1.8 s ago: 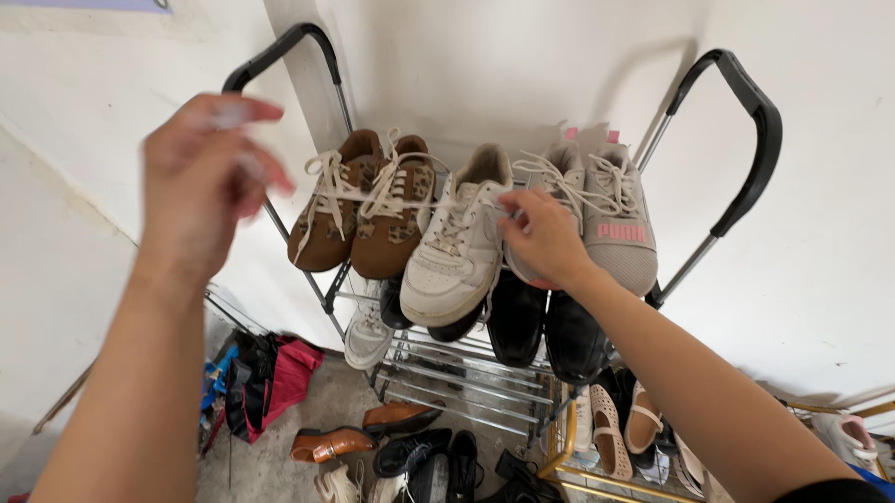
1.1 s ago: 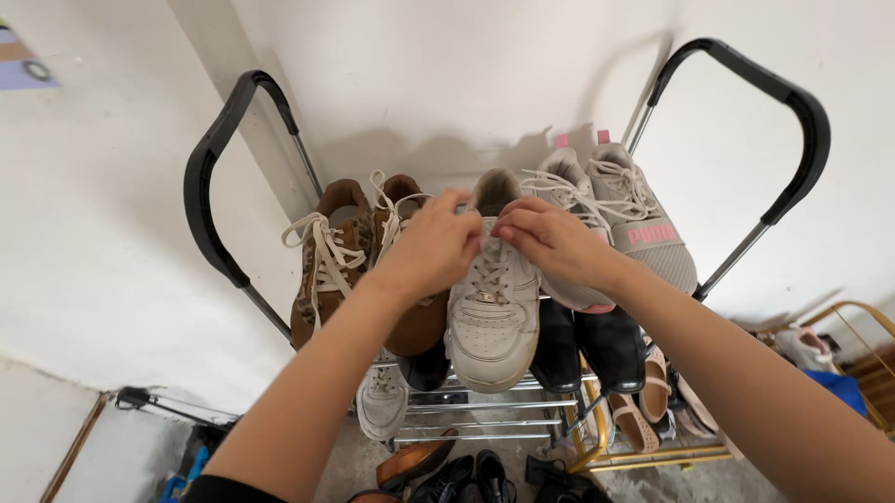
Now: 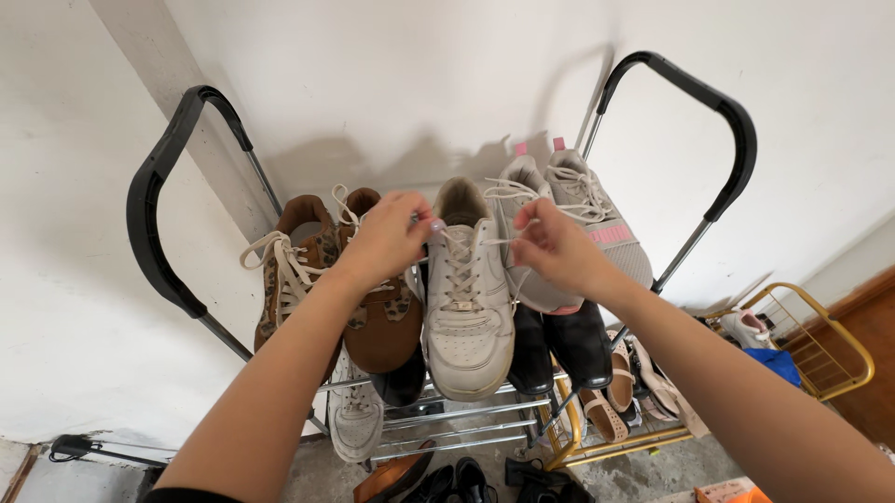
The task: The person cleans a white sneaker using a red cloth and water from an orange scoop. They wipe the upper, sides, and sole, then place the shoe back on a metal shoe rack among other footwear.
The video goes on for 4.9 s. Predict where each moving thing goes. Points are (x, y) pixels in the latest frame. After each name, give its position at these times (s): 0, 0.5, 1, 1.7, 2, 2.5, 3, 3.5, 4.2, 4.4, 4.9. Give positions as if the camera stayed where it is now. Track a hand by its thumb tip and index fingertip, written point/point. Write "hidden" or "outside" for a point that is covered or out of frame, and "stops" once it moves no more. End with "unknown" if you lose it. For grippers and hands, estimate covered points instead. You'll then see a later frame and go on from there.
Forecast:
white shoelace: (461, 249) (469, 260) (475, 264) (484, 236) (478, 248) (481, 259) (477, 247) (469, 252) (468, 260) stops
white leather sneaker: (466, 293) (466, 293) (466, 293) (466, 293) (466, 293) (466, 293) (466, 293) (483, 307) (487, 306) stops
left hand: (435, 220)/(425, 219) (377, 274)/(363, 271) (385, 193)/(397, 201) (513, 169)/(473, 137) (524, 171)/(519, 190) (467, 252)/(467, 237) (456, 199)/(435, 208) (450, 232)/(440, 250) (446, 230)/(446, 245) stops
right hand: (517, 248)/(524, 231) (648, 190)/(630, 189) (679, 142)/(661, 142) (652, 244)/(637, 207) (572, 241)/(561, 229) (514, 266)/(499, 202) (507, 224)/(500, 226) (483, 239)/(469, 238) (479, 255)/(471, 247) stops

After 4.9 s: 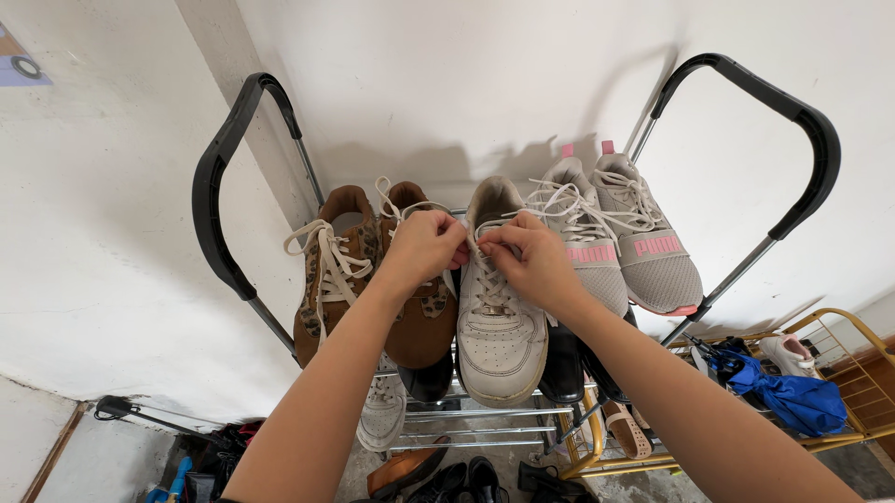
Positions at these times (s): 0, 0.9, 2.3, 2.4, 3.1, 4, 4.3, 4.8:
white shoelace: (481, 253) (426, 242) (486, 238) (488, 234) (493, 230) (495, 228) (480, 238) (501, 258)
white leather sneaker: (499, 299) (500, 295) (492, 295) (494, 291) (491, 281) (471, 280) (468, 278) (467, 287)
left hand: (460, 223)/(464, 236) (250, 150)/(256, 156) (465, 233)/(452, 238) (470, 233)/(459, 233) (451, 224)/(452, 207) (486, 201)/(484, 191) (438, 193)/(431, 187) (456, 215)/(436, 236)
right hand: (488, 248)/(484, 240) (511, 219)/(491, 212) (506, 205)/(506, 210) (508, 210)/(501, 224) (540, 192)/(544, 192) (750, 119)/(695, 63) (733, 128)/(707, 88) (538, 195)/(513, 179)

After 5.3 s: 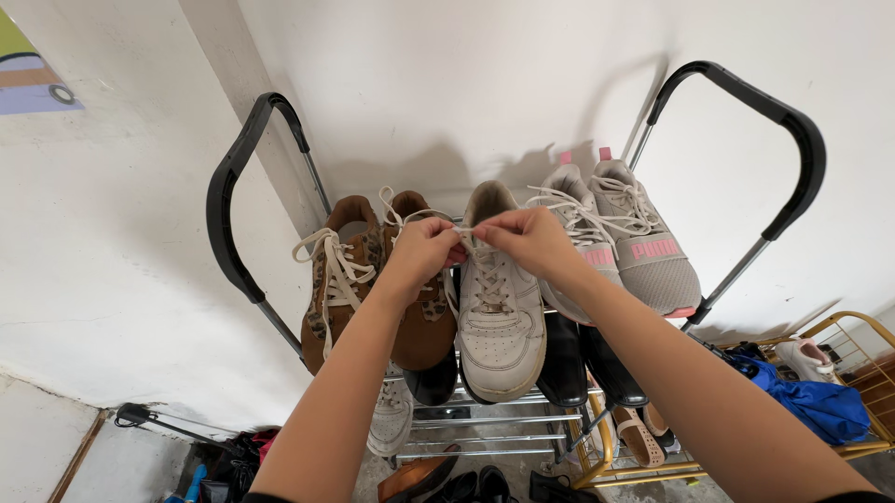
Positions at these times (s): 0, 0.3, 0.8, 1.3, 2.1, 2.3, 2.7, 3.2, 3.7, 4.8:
white shoelace: (477, 243) (481, 252) (483, 252) (487, 252) (482, 259) (457, 239) (404, 255) (479, 259) (478, 245) (431, 270)
left hand: (458, 230)/(463, 238) (461, 236)/(466, 242) (468, 238)/(468, 248) (466, 253)/(471, 250) (467, 233)/(456, 241) (401, 197)/(401, 205) (182, 187)/(182, 201) (466, 245)/(451, 239) (443, 232)/(441, 230) (198, 200)/(265, 220)
right hand: (482, 232)/(479, 234) (490, 244)/(491, 245) (485, 236)/(486, 235) (489, 235)/(490, 236) (489, 248)/(486, 244) (496, 219)/(486, 236) (493, 204)/(481, 236) (492, 236)/(485, 243) (505, 229)/(498, 241) (498, 226)/(488, 224)

